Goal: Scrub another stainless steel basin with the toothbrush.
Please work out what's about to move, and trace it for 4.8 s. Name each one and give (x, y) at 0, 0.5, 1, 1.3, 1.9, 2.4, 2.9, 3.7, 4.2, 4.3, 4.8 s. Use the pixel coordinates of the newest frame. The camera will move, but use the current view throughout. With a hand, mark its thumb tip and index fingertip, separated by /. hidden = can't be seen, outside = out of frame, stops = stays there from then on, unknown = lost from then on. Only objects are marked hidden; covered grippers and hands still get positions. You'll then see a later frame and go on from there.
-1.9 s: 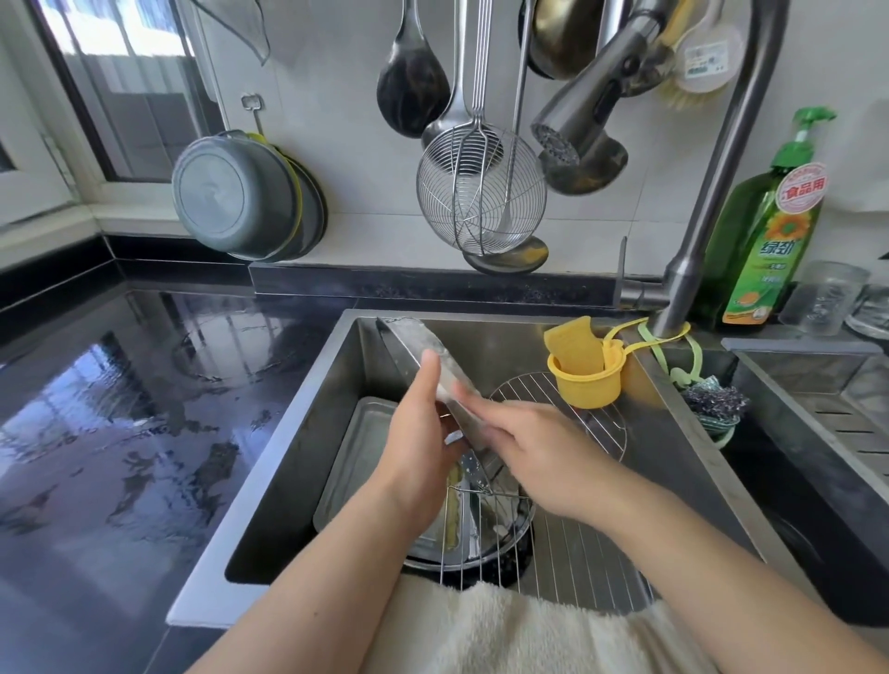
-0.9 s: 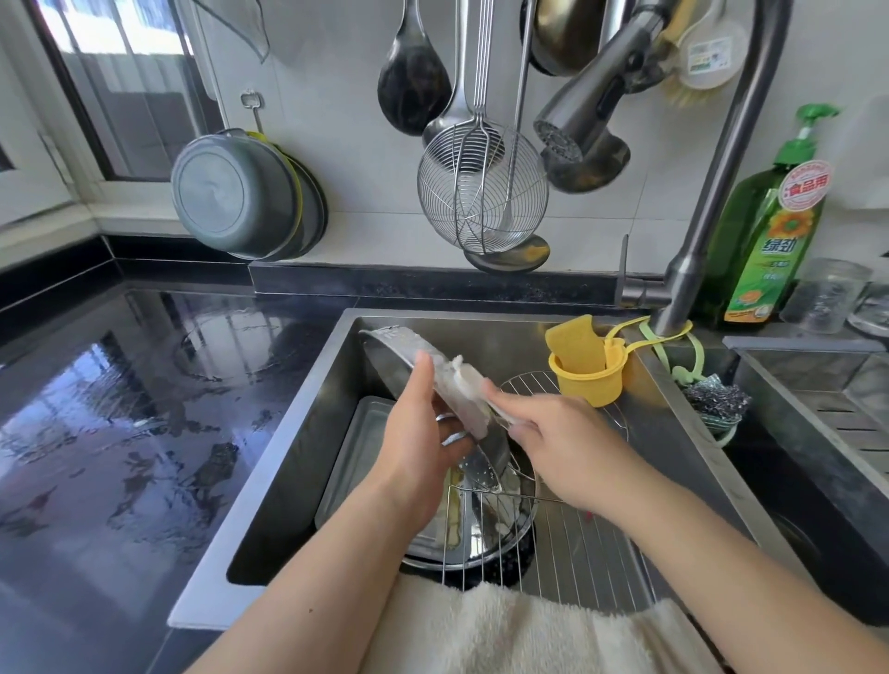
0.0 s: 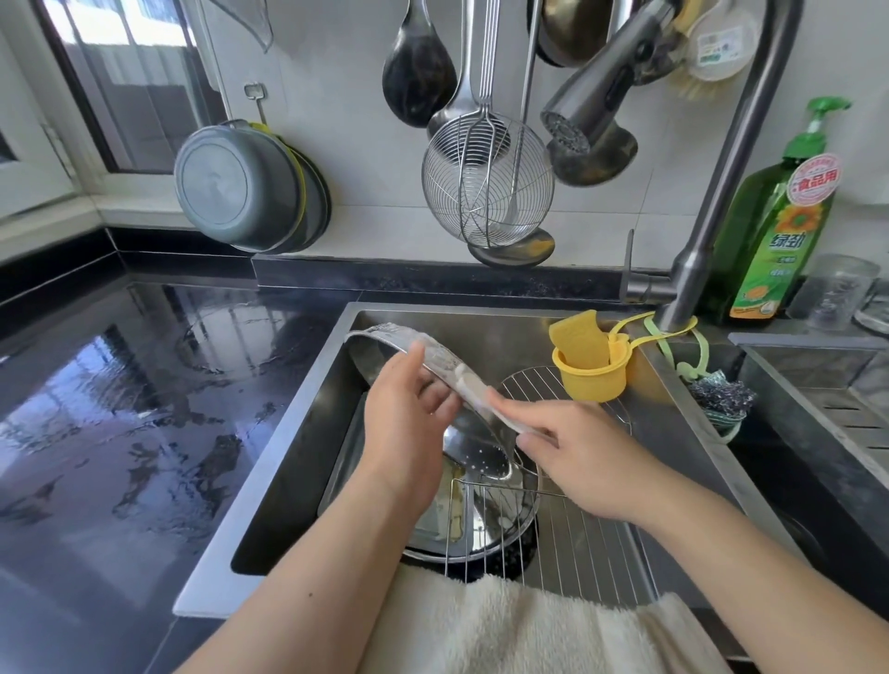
white toothbrush: (493, 404) (483, 420) (476, 389) (491, 404) (509, 402) (493, 407) (481, 396) (495, 416) (481, 386) (480, 391) (487, 427)
left hand: (423, 347)/(451, 358) (399, 348)/(448, 362) (435, 354)/(470, 372) (440, 378)/(467, 390) (423, 360)/(456, 379) (420, 350)/(458, 368) (426, 349)/(467, 365) (423, 355)/(456, 371) (440, 365)/(480, 381) (429, 364)/(466, 375) (375, 347)/(421, 347)
right hand: (523, 427)/(482, 381) (511, 437)/(469, 395) (502, 410)/(469, 361) (515, 423)/(477, 379) (529, 421)/(496, 377) (515, 430)/(480, 381) (500, 425)/(465, 374) (520, 435)/(481, 386) (501, 414)/(471, 356) (501, 419)/(469, 363) (517, 442)/(474, 401)

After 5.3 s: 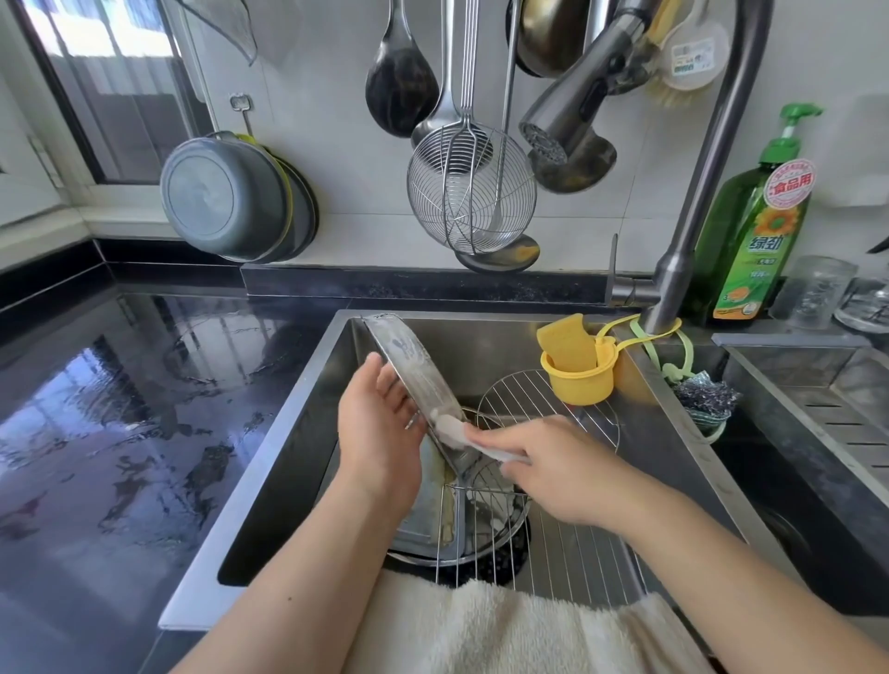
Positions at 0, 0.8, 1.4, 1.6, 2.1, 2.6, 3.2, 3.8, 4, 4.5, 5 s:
stainless steel basin: (421, 389) (432, 392) (447, 384) (462, 381) (434, 394) (412, 386) (431, 361) (483, 419) (486, 424) (495, 433) (498, 428)
white toothbrush: (472, 442) (467, 422) (468, 373) (490, 354) (485, 401) (470, 399) (572, 354) (475, 429) (501, 381) (500, 367) (497, 382)
left hand: (383, 359)/(423, 360) (379, 358)/(429, 372) (445, 388)/(462, 402) (489, 413)/(496, 397) (439, 412)/(442, 393) (385, 374)/(383, 365) (362, 368)/(382, 346) (401, 384)/(433, 389) (404, 378)/(430, 388) (417, 376)/(434, 395) (414, 375)/(437, 392)
right hand: (503, 454)/(453, 418) (496, 438)/(451, 399) (494, 395)/(465, 343) (511, 377)/(492, 321) (509, 416)/(478, 372) (490, 440)/(451, 396) (573, 376)/(564, 378) (496, 433)/(495, 455) (511, 390)/(520, 421) (516, 373)/(528, 412) (506, 391)/(522, 427)

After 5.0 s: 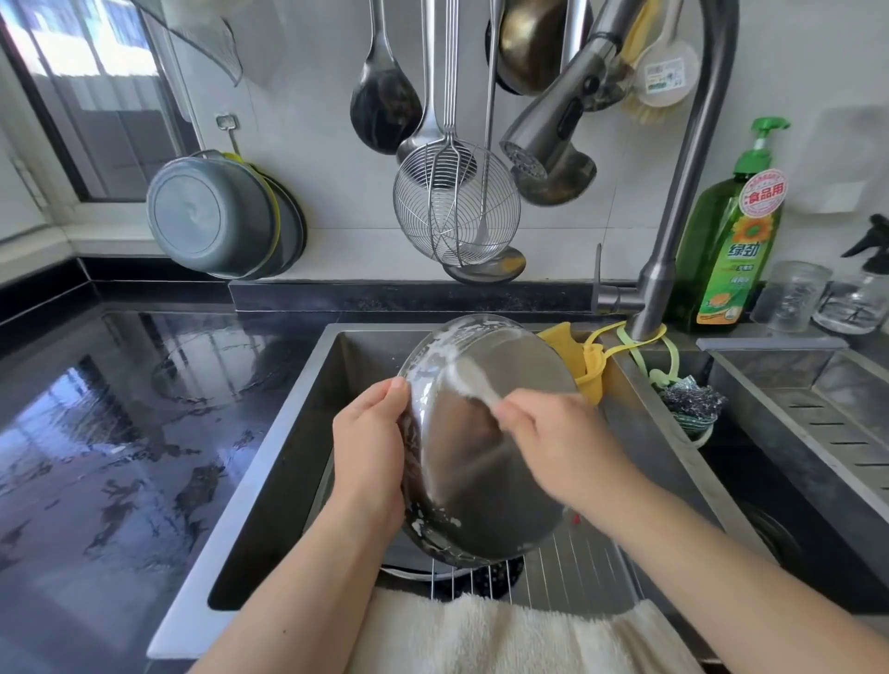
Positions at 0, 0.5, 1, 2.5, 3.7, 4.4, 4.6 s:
stainless steel basin: (489, 439) (486, 441) (465, 427) (411, 395) (397, 382) (404, 383) (404, 386)
white toothbrush: (486, 393) (512, 366) (444, 452) (481, 418) (449, 452) (497, 412) (493, 435)
left hand: (404, 389)/(427, 405) (394, 392)/(420, 396) (377, 389)/(408, 392) (326, 400)/(349, 389) (326, 424)/(325, 412) (306, 392)/(335, 385) (309, 395)/(335, 386)
right hand: (496, 403)/(512, 438) (520, 378)/(545, 414) (456, 455)/(491, 482) (498, 416)/(531, 459) (464, 453)/(495, 494) (515, 411)/(538, 460) (507, 437)/(536, 482)

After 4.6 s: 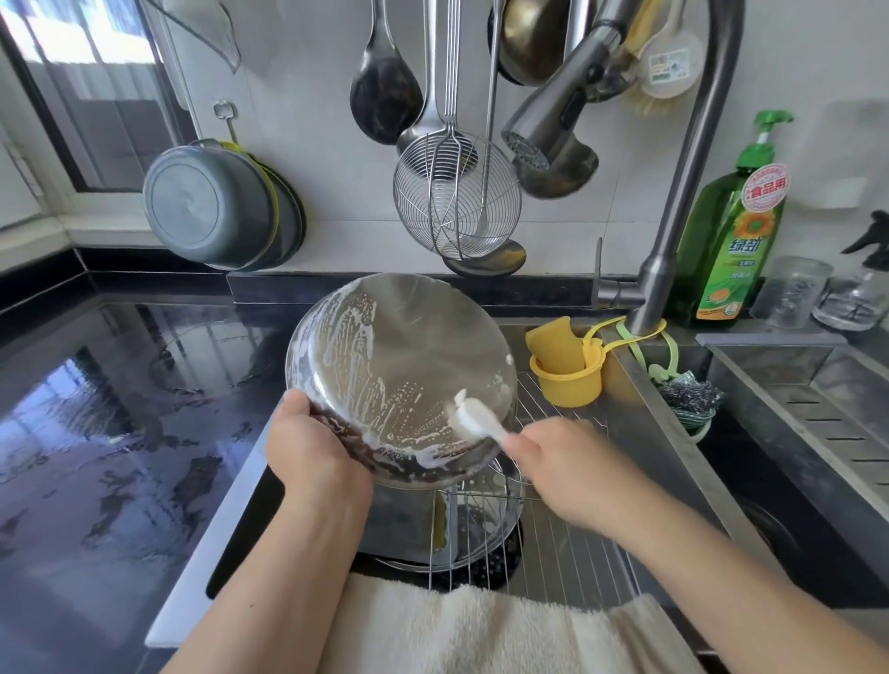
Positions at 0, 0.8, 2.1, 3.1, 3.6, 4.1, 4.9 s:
stainless steel basin: (403, 378) (412, 379) (459, 413) (496, 432) (475, 424) (477, 420) (462, 408)
white toothbrush: (492, 428) (529, 392) (507, 383) (568, 346) (534, 382) (567, 353) (501, 395)
left hand: (307, 386)/(334, 378) (314, 382)/(341, 373) (371, 376)/(405, 374) (397, 356)/(438, 389) (383, 363)/(431, 375) (379, 372)/(420, 383) (354, 369)/(389, 364)
right hand: (506, 430)/(535, 475) (538, 397)/(554, 439) (513, 385)/(534, 432) (578, 353)/(583, 402) (545, 388)/(554, 436) (571, 360)/(577, 406) (516, 397)/(539, 445)

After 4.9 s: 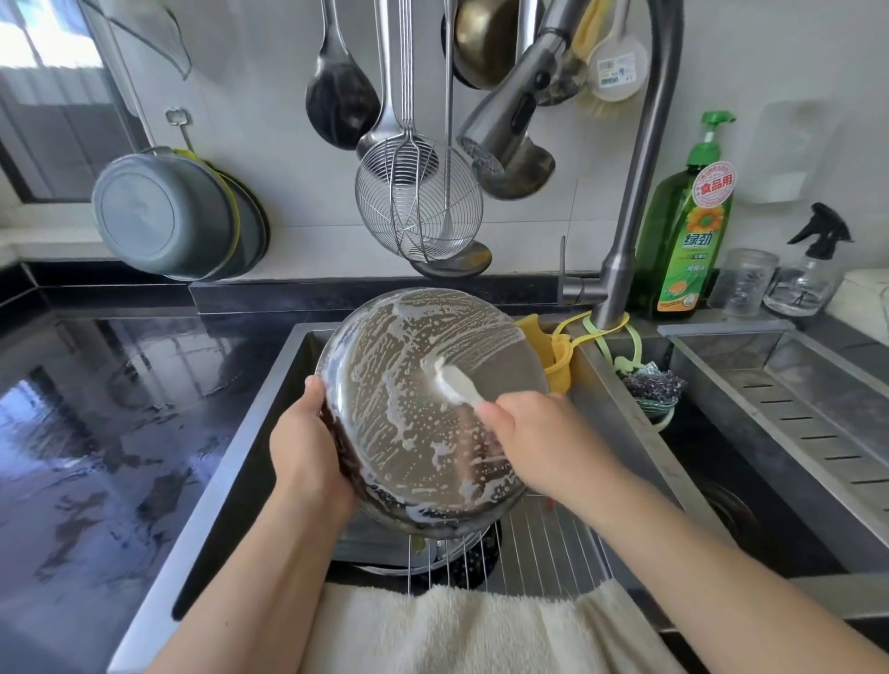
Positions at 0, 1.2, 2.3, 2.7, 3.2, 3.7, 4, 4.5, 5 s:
stainless steel basin: (432, 410) (394, 393) (436, 395) (399, 405) (480, 360) (466, 457) (459, 484) (465, 491) (415, 438)
white toothbrush: (469, 395) (516, 393) (550, 352) (503, 411) (570, 339) (543, 348) (515, 383) (487, 420) (406, 394)
left hand: (321, 376)/(357, 370) (288, 383)/(327, 377) (330, 350)/(376, 360) (304, 374)/(339, 377) (473, 414)/(437, 408) (407, 529)/(430, 526) (375, 557)/(429, 508) (375, 427)/(365, 437) (331, 393)/(323, 386)
right hand: (485, 396)/(509, 442) (524, 395)/(542, 442) (563, 359)/(554, 404) (520, 416)/(518, 448) (580, 348)/(560, 388) (559, 361)/(548, 408) (532, 390)/(534, 428) (499, 449)/(496, 447) (441, 415)/(431, 438)

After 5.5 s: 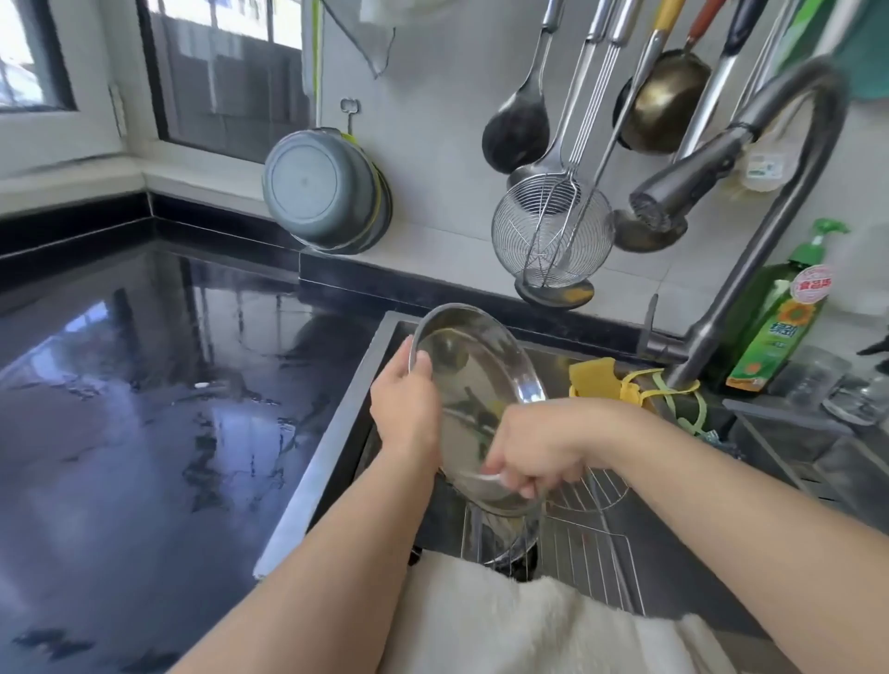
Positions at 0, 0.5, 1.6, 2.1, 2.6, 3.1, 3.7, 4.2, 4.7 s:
stainless steel basin: (476, 406) (483, 383) (490, 403) (496, 437) (495, 421) (509, 449) (530, 469) (539, 467) (535, 474)
white toothbrush: (486, 477) (541, 454) (562, 405) (522, 342) (577, 458) (567, 360) (586, 386) (589, 374) (614, 375)
left hand: (419, 355)/(418, 332) (423, 350)/(428, 318) (423, 358)/(430, 325) (476, 353)/(475, 336) (425, 366)/(442, 328) (458, 394)/(493, 363) (501, 404)/(528, 374) (500, 410)/(524, 380) (466, 417)/(504, 373)
right hand: (510, 473)/(498, 479) (584, 460)/(580, 467) (606, 421)/(591, 417) (581, 358)/(571, 354) (619, 448)/(594, 455) (583, 367)/(586, 373) (608, 368)/(612, 386) (616, 358)/(619, 378) (645, 368)/(655, 389)

